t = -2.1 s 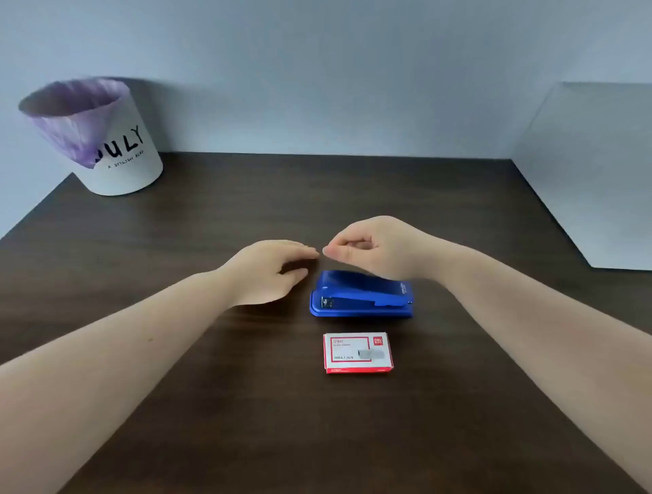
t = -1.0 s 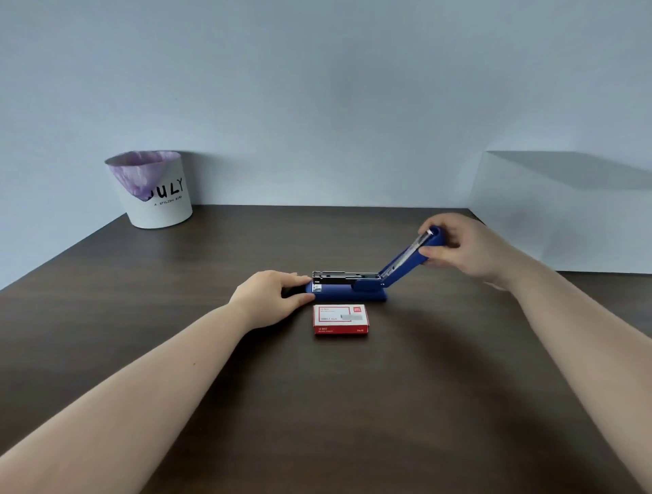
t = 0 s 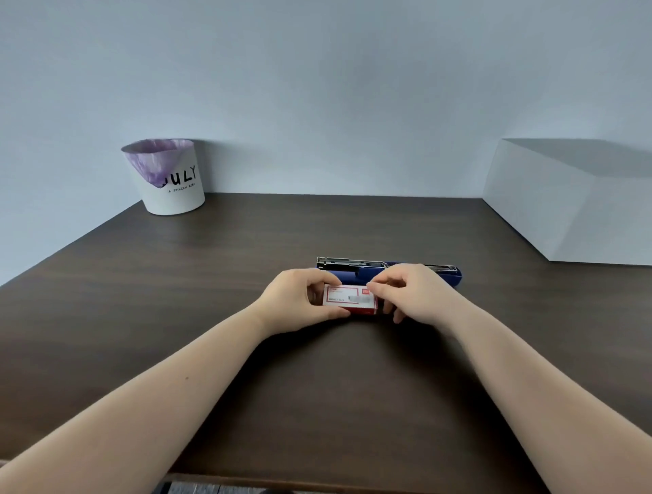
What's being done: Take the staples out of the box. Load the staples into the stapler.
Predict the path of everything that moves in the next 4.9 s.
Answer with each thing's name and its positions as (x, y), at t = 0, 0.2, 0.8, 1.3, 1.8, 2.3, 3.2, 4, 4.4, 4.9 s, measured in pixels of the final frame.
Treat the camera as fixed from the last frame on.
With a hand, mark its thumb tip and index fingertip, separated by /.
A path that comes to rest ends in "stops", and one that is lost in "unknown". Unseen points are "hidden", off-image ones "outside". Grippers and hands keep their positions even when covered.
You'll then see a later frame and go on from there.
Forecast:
red and white staple box: (349, 298) (347, 296) (342, 291) (338, 274) (339, 278) (338, 280) (338, 287) (343, 301) stops
silver strip of staples: hidden hidden hidden (373, 285) (372, 289) (366, 297) (389, 273) (388, 272) (377, 272) (361, 280)
left hand: (347, 313)/(341, 288) (343, 311)/(342, 283) (338, 307)/(336, 277) (331, 282)/(329, 253) (332, 285)/(331, 257) (331, 292)/(331, 260) (325, 301)/(324, 273) (335, 318)/(333, 287) (335, 318)/(335, 288) (325, 276)/(330, 275)
right hand: (370, 282)/(367, 289) (368, 285)/(361, 288) (377, 289)/(368, 282) (383, 289)/(377, 286) (385, 282)/(376, 274) (371, 295)/(366, 302) (393, 270)/(386, 270) (392, 268)/(388, 267) (383, 273)/(381, 266) (365, 279)/(365, 273)

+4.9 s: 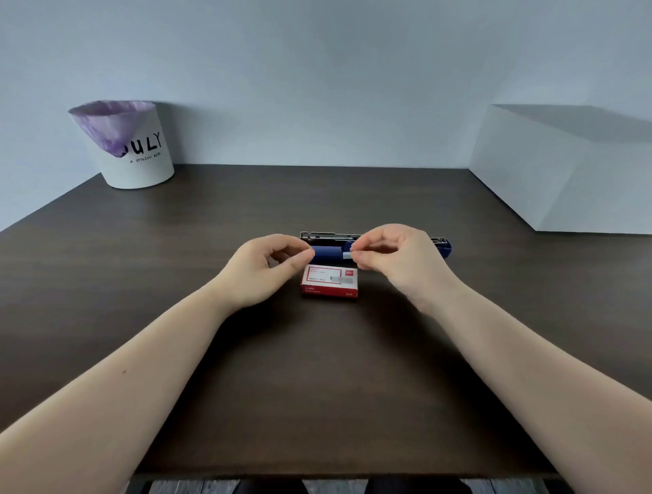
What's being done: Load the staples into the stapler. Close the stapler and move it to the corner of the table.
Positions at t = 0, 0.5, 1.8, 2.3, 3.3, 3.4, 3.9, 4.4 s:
blue stapler: (341, 245) (339, 250) (330, 248) (329, 248) (326, 247) (332, 246) (340, 249) (333, 241)
silver strip of staples: (348, 256) (352, 232) (347, 236) (349, 237) hidden hidden hidden hidden
left hand: (310, 253)/(315, 251) (307, 252)/(302, 218) (314, 256)/(313, 242) stops
right hand: (353, 255)/(353, 248) (358, 231)/(352, 219) (352, 233)/(346, 225) (361, 230)/(359, 235) (342, 235)/(344, 219) (360, 250)/(366, 235) (386, 247)/(400, 221) (327, 221)/(320, 192)

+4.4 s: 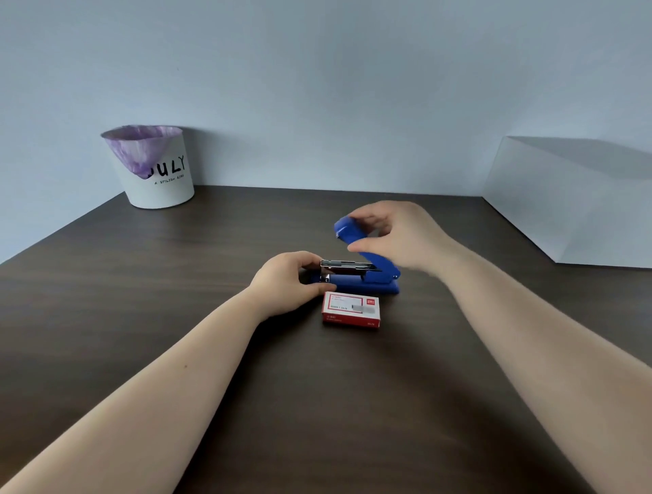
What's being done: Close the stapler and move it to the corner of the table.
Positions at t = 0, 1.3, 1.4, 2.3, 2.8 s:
blue stapler: (363, 273) (398, 237) (418, 229) (484, 196) (486, 194)
left hand: (334, 286)/(328, 270) (343, 221)/(334, 236) (353, 217)/(343, 231) (414, 205)/(404, 212) (415, 207)/(405, 213)
right hand: (350, 249)/(344, 220) (409, 238)/(419, 240) (428, 230)/(438, 234) (497, 201)/(501, 201) (496, 198)/(498, 193)

